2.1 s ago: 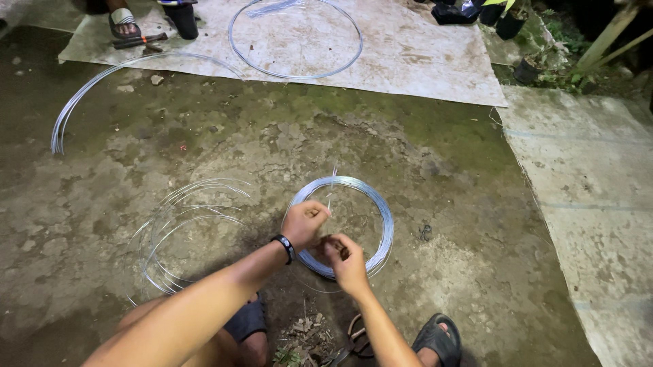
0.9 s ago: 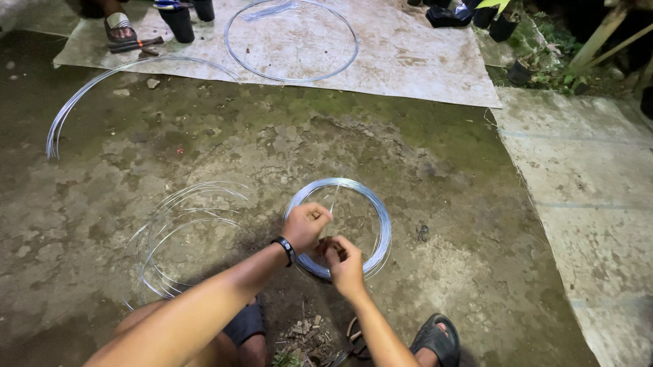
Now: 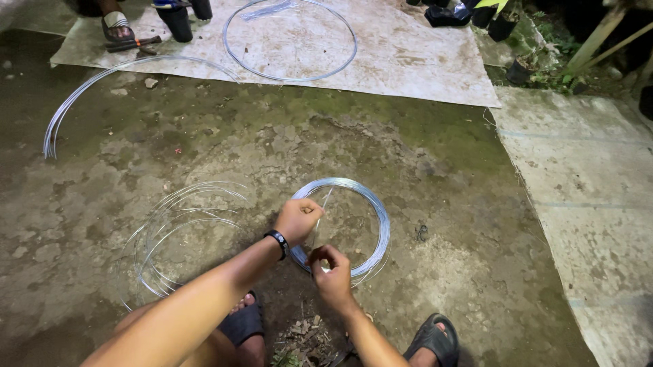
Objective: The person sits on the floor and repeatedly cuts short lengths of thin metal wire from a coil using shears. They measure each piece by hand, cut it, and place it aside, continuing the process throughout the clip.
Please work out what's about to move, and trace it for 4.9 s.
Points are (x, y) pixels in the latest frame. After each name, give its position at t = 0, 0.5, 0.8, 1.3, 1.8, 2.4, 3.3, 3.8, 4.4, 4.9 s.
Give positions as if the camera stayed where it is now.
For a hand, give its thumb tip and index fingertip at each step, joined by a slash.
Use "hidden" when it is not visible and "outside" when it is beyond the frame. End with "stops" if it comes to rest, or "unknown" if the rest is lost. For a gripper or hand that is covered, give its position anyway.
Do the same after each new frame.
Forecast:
thin wire length: (321, 209) (339, 224) (336, 222) (334, 215) (341, 223) (338, 217) (338, 215) (343, 225) (341, 218) (346, 225)
left hand: (322, 210)/(321, 214) (336, 227)/(338, 229) (333, 225)/(335, 227) (331, 216)/(333, 218) (338, 224)/(340, 226) (335, 219)/(337, 220) (335, 216)/(336, 217) (340, 226)/(342, 229) (338, 218)/(340, 220) (341, 224)/(344, 227)
right hand: (314, 257)/(311, 258) (336, 237)/(334, 238) (333, 240)/(331, 242) (321, 248)/(317, 248) (338, 239)/(335, 240) (331, 247)/(323, 241) (312, 254)/(311, 252) (339, 239)/(335, 241) (314, 257)/(312, 256) (340, 239)/(334, 240)

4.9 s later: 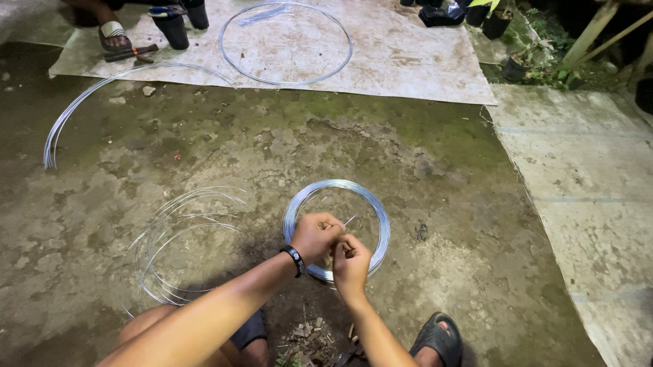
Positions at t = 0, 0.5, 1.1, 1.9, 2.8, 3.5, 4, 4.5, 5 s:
right hand: (337, 242)/(331, 243) (322, 247)/(322, 248) stops

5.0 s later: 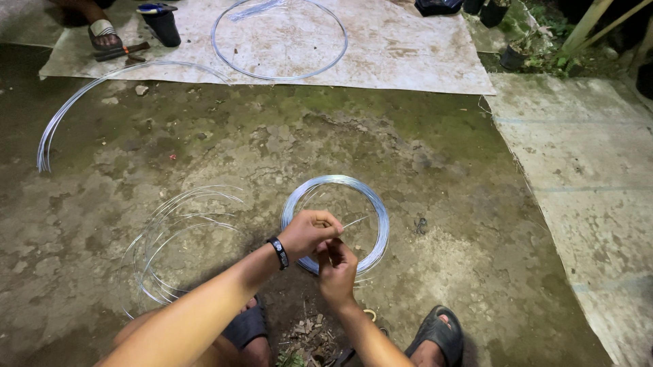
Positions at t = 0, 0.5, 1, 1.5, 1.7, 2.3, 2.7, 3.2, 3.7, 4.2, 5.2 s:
metal shears with loop handles: (354, 342) (354, 342) (354, 342) (354, 342) (354, 342) (354, 342) (354, 342) (357, 349) (357, 350) (361, 342) (355, 297)
thin wire length: (343, 228) (342, 233) (346, 241) (344, 244) (344, 245) (344, 243) (336, 242) stops
left hand: (338, 230)/(339, 232) (334, 233)/(337, 234) (341, 242)/(341, 244) (341, 245)/(340, 250) (342, 245)/(341, 250) (341, 244)/(339, 250) (332, 240)/(333, 246) stops
right hand: (320, 245)/(318, 244) (354, 240)/(352, 233) (353, 240)/(354, 239) (351, 246)/(354, 244) (352, 247)/(354, 244) (348, 246)/(350, 243) (353, 263)/(356, 258) (372, 339)/(359, 331) (368, 343)/(354, 337) (375, 344)/(357, 332) (348, 312)/(344, 290)

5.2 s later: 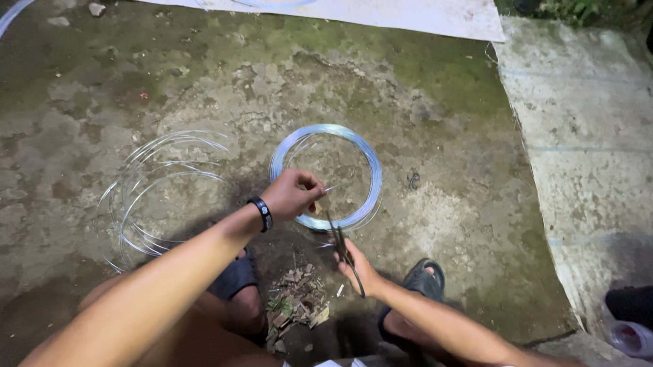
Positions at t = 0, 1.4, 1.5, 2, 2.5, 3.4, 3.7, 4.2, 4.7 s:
metal shears with loop handles: (342, 250) (336, 211) stops
right hand: (335, 264)/(331, 242) (334, 227)/(324, 196) (334, 227)/(324, 198) (335, 225)/(325, 195) (332, 225)/(325, 195) (329, 227)/(320, 200) (328, 223)/(319, 205) (328, 225)/(320, 207) (330, 222)/(325, 206)

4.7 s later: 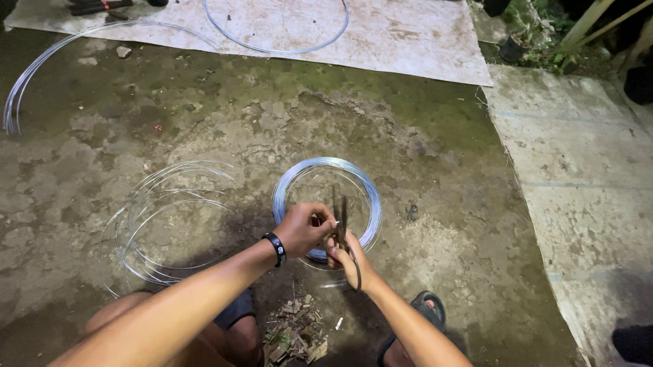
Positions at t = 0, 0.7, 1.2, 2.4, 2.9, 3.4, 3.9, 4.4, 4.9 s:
metal shears with loop handles: (342, 236) (376, 217) (374, 219) (374, 220) (374, 220) (376, 220) (374, 225) (360, 229) (356, 217)
thin wire length: (336, 223) (337, 224) (337, 224) (337, 224) (335, 224) (311, 201) (192, 163) (160, 206) (159, 200)
thin wire length: hidden hidden hidden hidden hidden (333, 227) (330, 234) (322, 242) (314, 226)
left hand: (333, 222)/(331, 226) (334, 224)/(333, 225) (335, 224)/(333, 226) (334, 223)/(331, 225) (333, 222)/(331, 225) (311, 208)/(311, 209) (194, 148)/(193, 144) (172, 281)/(180, 267) (295, 218)/(291, 220)
right hand: (334, 251)/(330, 235) (343, 224)/(355, 206) (344, 223)/(352, 207) (342, 223)/(353, 207) (342, 224)/(353, 208) (347, 223)/(356, 207) (345, 227)/(354, 211) (332, 237)/(341, 220) (326, 224)/(337, 205)

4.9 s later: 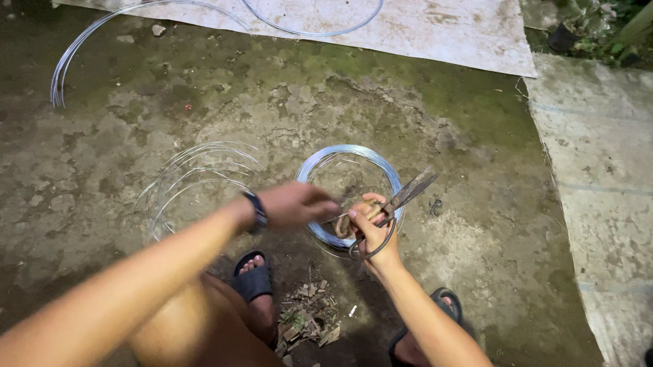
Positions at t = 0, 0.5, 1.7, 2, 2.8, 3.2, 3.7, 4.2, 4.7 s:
metal shears with loop handles: (388, 210) (411, 214) (353, 294) stops
thin wire length: (342, 215) (313, 194) (298, 190) (297, 186) (300, 185) (311, 161) (339, 164) (337, 153) (332, 147)
left hand: (325, 206)/(320, 207) (313, 189)/(307, 195) (293, 190)/(295, 196) (293, 191)/(291, 194) (295, 185)/(296, 190) (308, 155)/(310, 162) (338, 153)/(342, 154) (336, 146)/(341, 148) (333, 143)/(339, 142)
right hand: (355, 214)/(366, 196) (395, 211)/(401, 205) (388, 226)/(392, 218) (384, 211)/(386, 199) (398, 205)/(400, 201) (399, 187)/(395, 185) (351, 207)/(349, 202) (335, 224)/(334, 218) (326, 236)/(322, 229)

